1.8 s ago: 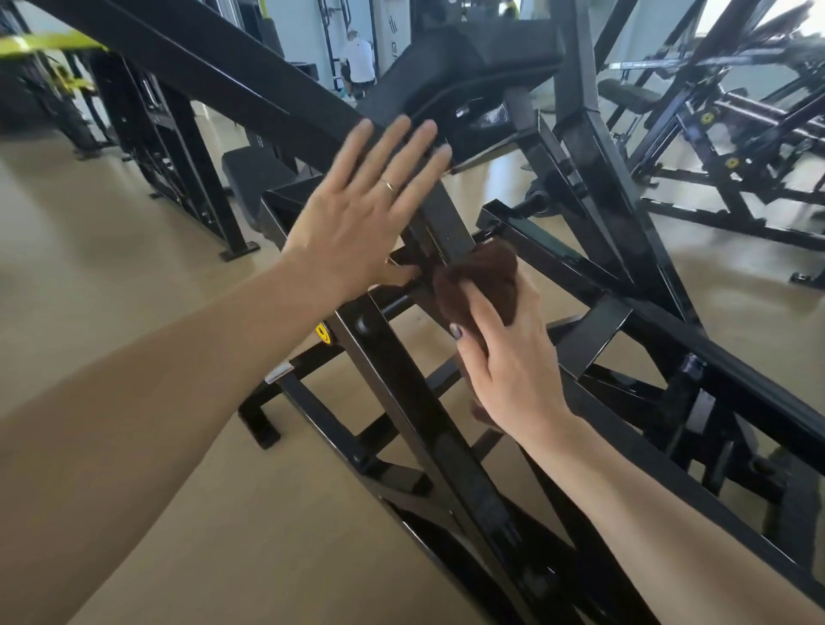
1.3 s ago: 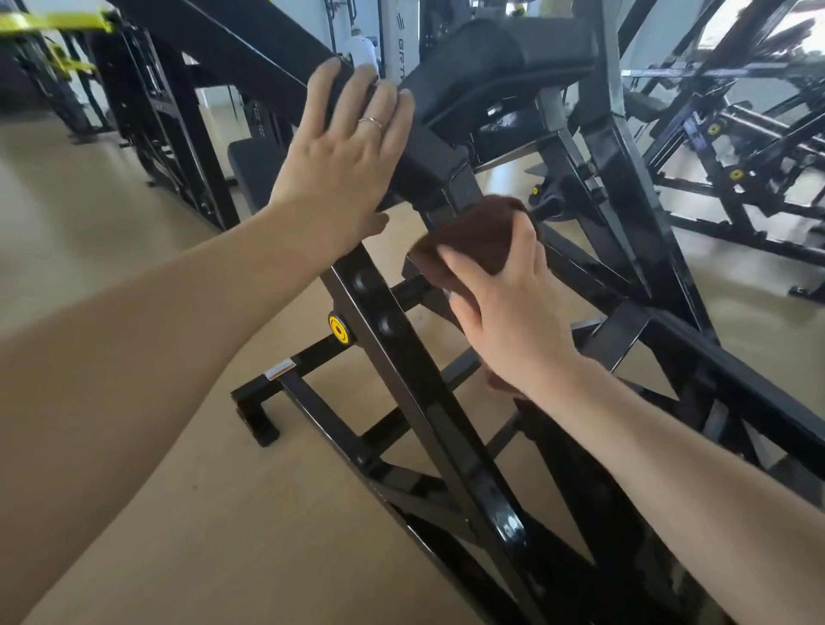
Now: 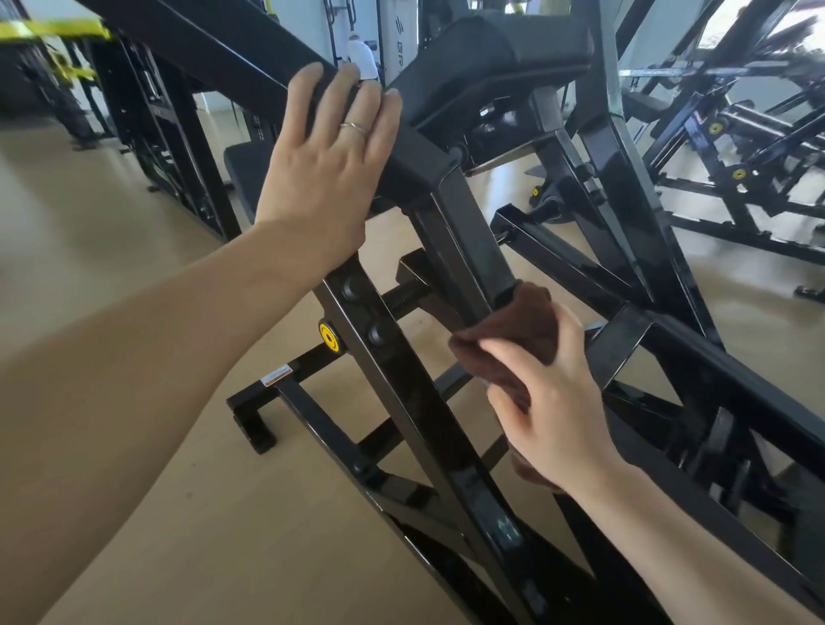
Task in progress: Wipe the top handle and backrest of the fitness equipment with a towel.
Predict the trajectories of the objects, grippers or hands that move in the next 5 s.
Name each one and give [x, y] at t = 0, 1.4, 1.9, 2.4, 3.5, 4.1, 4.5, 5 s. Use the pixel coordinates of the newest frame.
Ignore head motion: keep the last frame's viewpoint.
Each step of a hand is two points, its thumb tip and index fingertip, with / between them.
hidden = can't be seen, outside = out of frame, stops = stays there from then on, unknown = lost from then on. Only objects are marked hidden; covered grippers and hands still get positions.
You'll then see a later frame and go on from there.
brown towel: [511, 335] [339, 118] [469, 242] [320, 121] outside outside [158, 7] outside
left hand: [364, 202]/[370, 89] [272, 111]/[284, 70] [264, 110]/[273, 74] [215, 74]/[261, 40] outside outside outside outside
right hand: [485, 383]/[480, 333] [309, 153]/[293, 143] [433, 297]/[421, 258] [311, 154]/[288, 133] outside outside [119, 46]/[103, 4] outside

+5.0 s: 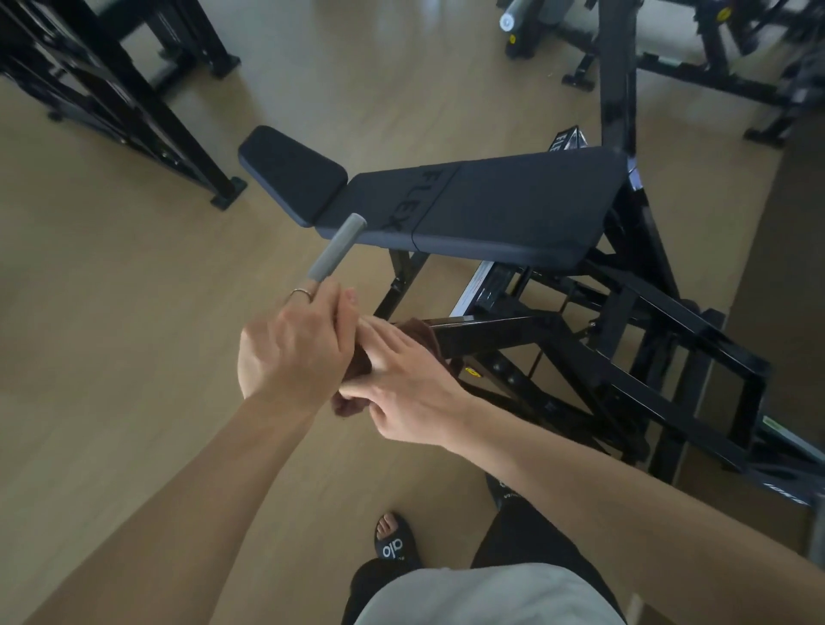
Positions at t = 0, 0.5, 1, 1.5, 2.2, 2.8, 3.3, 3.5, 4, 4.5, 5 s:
brown towel: [406, 345] [474, 337] [472, 342] [519, 332] [570, 358] [551, 335] [563, 371] [536, 400] [428, 506] [437, 475] [424, 421]
left hand: [340, 288]/[322, 315] [410, 309]/[389, 325] [404, 307]/[384, 321] [403, 307]/[382, 322] [404, 307]/[383, 324] [403, 308]/[379, 324] [407, 308]/[380, 324] [410, 312]/[389, 323] [391, 538]/[428, 459] [431, 458]/[443, 455] [417, 410]/[419, 407]
right hand: [371, 398]/[356, 395] [493, 371]/[474, 352] [496, 380]/[482, 372] [527, 368]/[524, 361] [571, 357]/[567, 352] [544, 375]/[540, 357] [552, 384]/[558, 380] [518, 417]/[519, 421] [415, 511]/[403, 509] [436, 479]/[443, 480] [431, 406]/[436, 401]

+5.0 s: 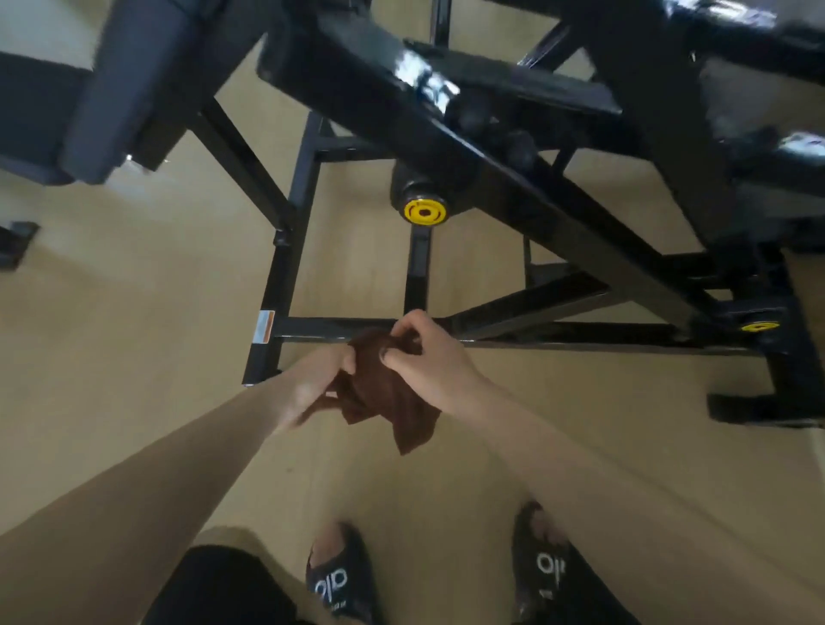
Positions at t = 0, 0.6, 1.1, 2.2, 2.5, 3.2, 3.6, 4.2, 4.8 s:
brown towel: [384, 387] [420, 368] [454, 338] [560, 289] [491, 317] [504, 307] [543, 307] [526, 309] [463, 326]
left hand: [358, 370]/[368, 368] [424, 322]/[422, 326] [451, 315]/[451, 298] [565, 323]/[556, 283] [502, 346]/[488, 310] [500, 337]/[507, 310] [558, 331]/[544, 292] [536, 332]/[522, 287] [486, 347]/[475, 317]
right hand: [383, 346]/[388, 334] [418, 342]/[421, 327] [444, 339]/[462, 313] [584, 299]/[558, 286] [561, 290]/[544, 277] [549, 305]/[533, 294] [556, 306]/[535, 299] [566, 298]/[544, 286] [559, 315]/[529, 308]

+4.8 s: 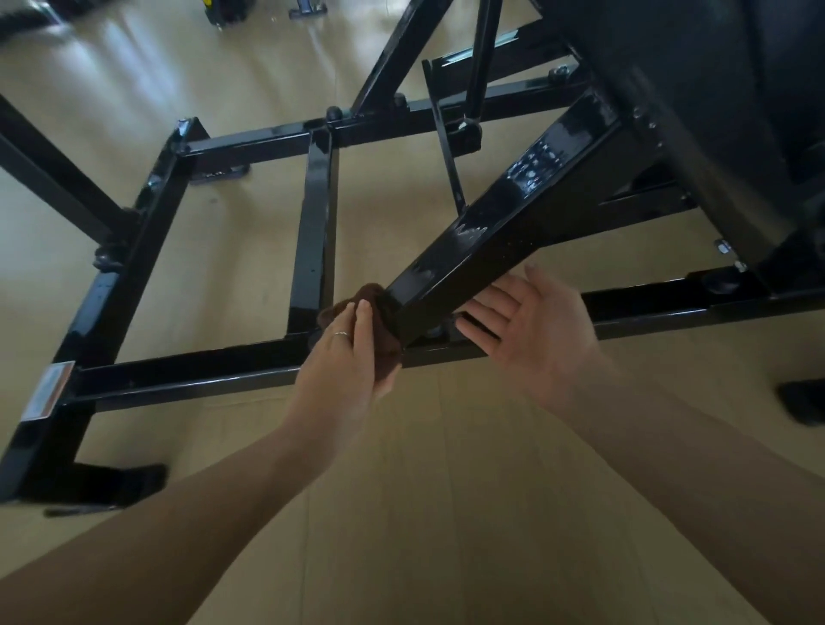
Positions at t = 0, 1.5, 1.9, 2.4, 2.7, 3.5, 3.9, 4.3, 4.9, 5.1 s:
brown towel: [374, 325] [463, 317] [547, 319] [557, 226] [459, 315] [457, 350] [458, 330] [572, 299] [466, 336] [537, 302]
left hand: [417, 354]/[394, 311] [469, 264]/[462, 251] [514, 223]/[505, 248] [461, 247]/[462, 249] [438, 233]/[461, 255] [443, 237]/[468, 243] [440, 244]/[464, 243] [431, 248]/[447, 249] [424, 248]/[437, 250] [423, 250]/[438, 253]
right hand: [529, 270]/[476, 272] [482, 296]/[455, 271] [593, 264]/[575, 265] [524, 210]/[623, 181] [432, 299]/[473, 273] [433, 344]/[461, 304] [440, 346]/[455, 315] [565, 323]/[566, 296] [452, 366]/[449, 306] [535, 356]/[527, 299]

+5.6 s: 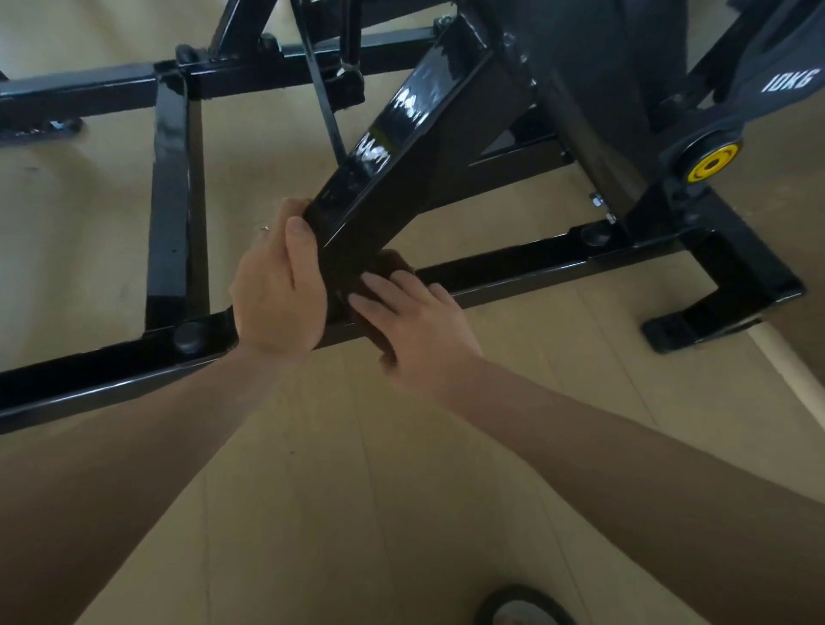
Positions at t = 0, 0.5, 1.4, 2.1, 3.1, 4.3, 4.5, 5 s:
brown towel: [379, 299] [472, 261] [428, 264] [513, 152] [399, 307] [136, 322] [130, 312] [159, 218]
left hand: [294, 217]/[316, 212] [294, 218]/[315, 218] [298, 216]/[319, 221] [296, 218]/[322, 236] [307, 216]/[326, 230] [166, 376]/[128, 350] [168, 376]/[130, 346] [171, 379]/[116, 349]
right hand: [375, 350]/[353, 283] [456, 313]/[454, 254] [426, 291]/[414, 234] [503, 196]/[500, 135] [396, 294]/[386, 259] [142, 372]/[137, 348] [128, 362]/[131, 337] [144, 222]/[160, 213]

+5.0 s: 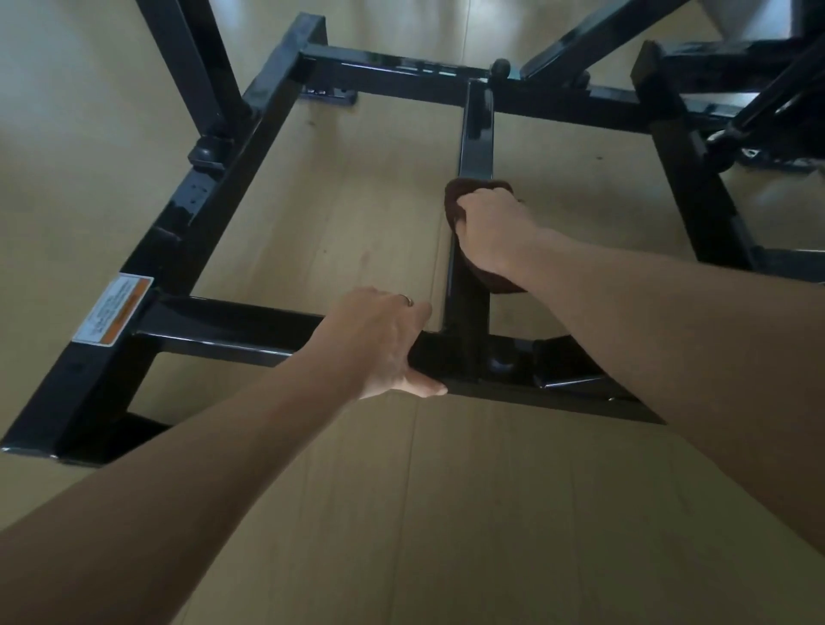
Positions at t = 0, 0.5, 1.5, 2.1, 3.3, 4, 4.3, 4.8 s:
brown towel: [472, 216] [462, 255] [471, 175] [472, 321] [328, 317] [235, 317] [177, 329] [33, 320]
left hand: [442, 382]/[404, 331] [442, 383]/[407, 333] [447, 380]/[413, 330] [244, 352]/[250, 291] [164, 358]/[102, 266] [141, 348]/[110, 348] [106, 441]/[93, 373] [95, 442]/[92, 390]
right hand: [463, 217]/[469, 211] [449, 291]/[442, 263] [468, 220]/[464, 189] [384, 328]/[401, 321] [320, 312]/[341, 323] [125, 287]/[165, 258] [137, 308]/[199, 288] [21, 354]/[48, 348]

